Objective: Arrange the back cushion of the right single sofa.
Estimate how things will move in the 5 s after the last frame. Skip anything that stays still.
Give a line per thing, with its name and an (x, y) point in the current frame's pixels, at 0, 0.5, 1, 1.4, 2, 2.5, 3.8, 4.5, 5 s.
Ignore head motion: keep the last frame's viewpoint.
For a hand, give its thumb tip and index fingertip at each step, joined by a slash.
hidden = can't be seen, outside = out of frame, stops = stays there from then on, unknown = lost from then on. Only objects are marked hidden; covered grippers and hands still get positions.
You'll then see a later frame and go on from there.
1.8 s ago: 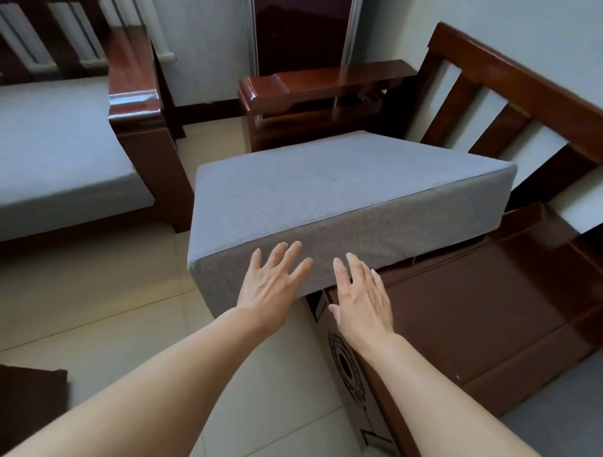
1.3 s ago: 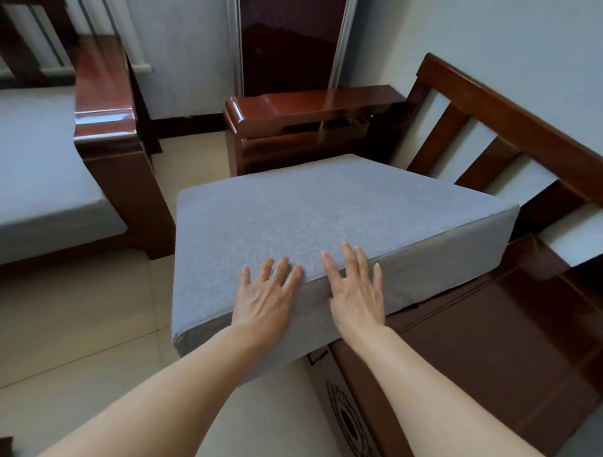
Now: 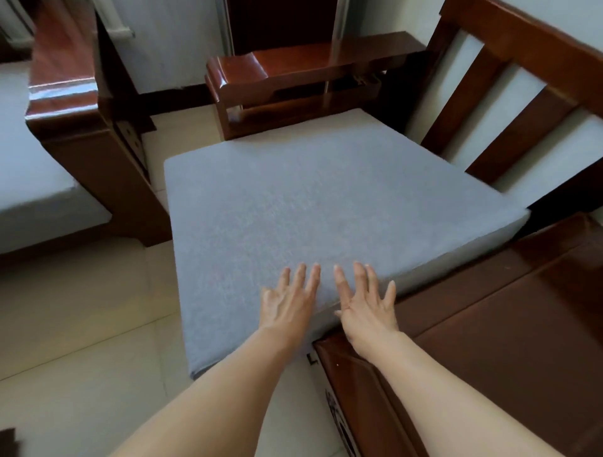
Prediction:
grey fabric seat cushion: (316, 217) (311, 211) (311, 211) (311, 211) (311, 211) (307, 215) (345, 192) (314, 154) (314, 154)
left hand: (299, 300)/(313, 252) (280, 303)/(288, 261) (186, 226)/(206, 198) (202, 193)/(230, 173) (190, 202)/(225, 190) (187, 231)/(219, 223) (256, 214)/(284, 200) (215, 156)/(258, 129) (150, 90)/(203, 41)
right hand: (339, 298)/(336, 253) (335, 293)/(331, 248) (238, 243)/(256, 213) (241, 212)/(263, 189) (206, 232)/(240, 213) (203, 264)/(225, 235) (272, 238)/(292, 207) (230, 181)/(270, 166) (179, 103)/(231, 85)

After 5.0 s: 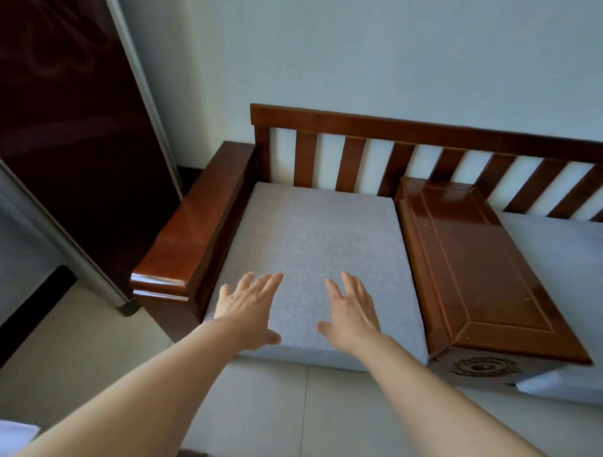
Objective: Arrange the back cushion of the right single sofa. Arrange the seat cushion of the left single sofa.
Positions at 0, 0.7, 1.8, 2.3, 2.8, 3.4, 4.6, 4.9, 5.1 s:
grey fabric seat cushion: (353, 193) (353, 193) (353, 193) (353, 193) (353, 193) (353, 193) outside outside outside
left hand: (283, 333)/(280, 264) (207, 341)/(199, 251) outside unknown
right hand: (314, 315)/(329, 271) (262, 314)/(276, 259) outside outside outside outside outside outside outside

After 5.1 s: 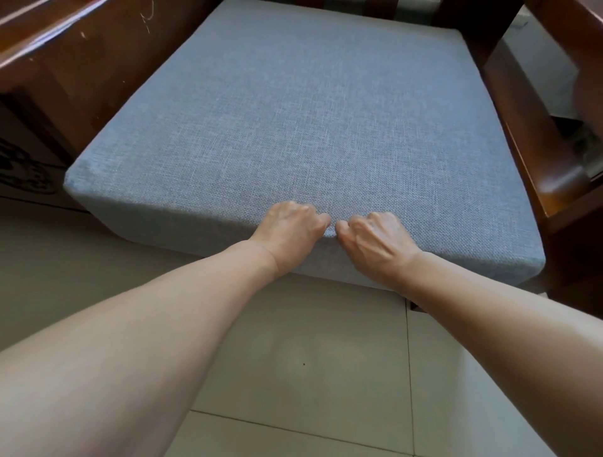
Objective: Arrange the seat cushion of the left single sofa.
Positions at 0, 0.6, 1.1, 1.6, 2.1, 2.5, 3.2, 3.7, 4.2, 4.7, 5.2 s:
grey fabric seat cushion: (320, 122) (320, 126) (317, 122) (322, 123) (319, 151) (318, 165) (323, 202) stops
left hand: (307, 210)/(317, 216) (278, 237)/(285, 243) (288, 226)/(299, 226) (286, 241)/(297, 242) (274, 320)/(284, 317) (270, 349)/(277, 339) (288, 141)/(275, 76) (281, 25)/outside (255, 26)/outside (237, 47)/(227, 32) (307, 20)/outside
right hand: (344, 222)/(346, 233) (369, 242)/(366, 248) (367, 241)/(354, 246) (369, 270)/(354, 272) (374, 381)/(359, 379) (353, 362)/(343, 350) (370, 126)/(365, 80) (323, 6)/outside (278, 16)/outside (245, 46)/(258, 36) (339, 11)/outside

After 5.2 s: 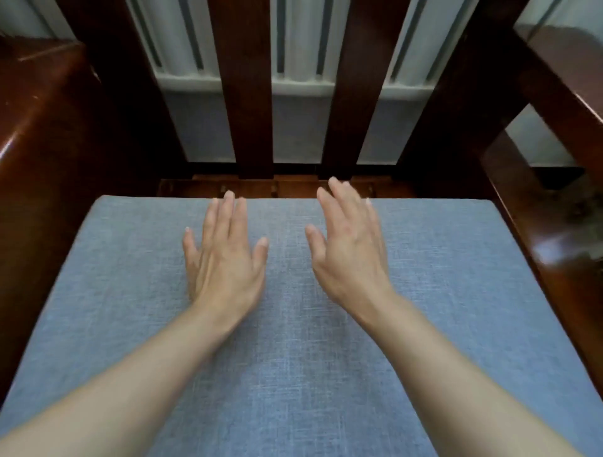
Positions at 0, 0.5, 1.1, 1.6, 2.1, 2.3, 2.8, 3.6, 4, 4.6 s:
left hand: (260, 229)/(239, 186) (473, 277)/(461, 232) (517, 452)/(490, 369) (392, 456)/(354, 383) outside/(86, 447) outside outside outside outside outside
right hand: (312, 219)/(322, 181) (483, 262)/(495, 226) (592, 430)/outside (467, 428)/(482, 360) outside/(191, 418) outside/(89, 399) outside outside outside outside

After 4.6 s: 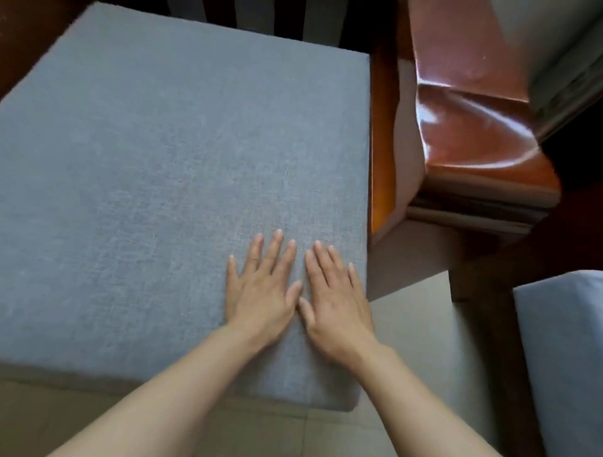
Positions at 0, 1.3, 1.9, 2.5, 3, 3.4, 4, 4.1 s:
grey fabric seat cushion: (193, 184) (193, 184) (193, 184) (183, 199) (184, 198) (182, 199) (178, 187) (181, 188)
left hand: (296, 276)/(291, 237) (315, 453)/(311, 379) (319, 393)/(309, 367) (326, 398)/(322, 385) (315, 371)/(327, 392) (320, 374)/(325, 385) (336, 378)/(331, 391) (337, 380)/(332, 390)
right hand: (301, 296)/(311, 253) outside/(336, 387) (326, 389)/(329, 372) (326, 373)/(337, 392) (330, 364)/(336, 387) (330, 373)/(338, 388) (330, 383)/(353, 379) (331, 381)/(353, 379)

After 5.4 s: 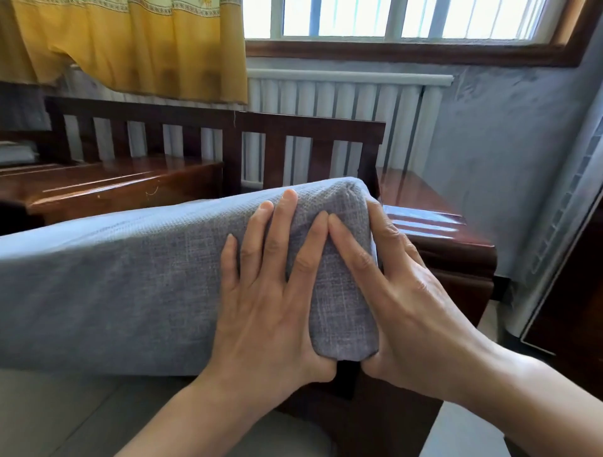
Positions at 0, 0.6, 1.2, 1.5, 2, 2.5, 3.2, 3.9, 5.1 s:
grey fabric seat cushion: (217, 264) (204, 32) outside outside outside outside outside (151, 23) (108, 43)
left hand: (344, 354)/(317, 213) (272, 95)/(170, 22) (212, 69)/outside (167, 24)/outside (103, 4)/outside outside outside (112, 29)/outside (95, 46)/(70, 17)
right hand: (339, 328)/(333, 215) (236, 97)/(183, 4) (160, 30)/outside outside (95, 12)/outside (19, 1)/outside (60, 7)/outside (126, 30)/(113, 1) (88, 49)/(77, 17)

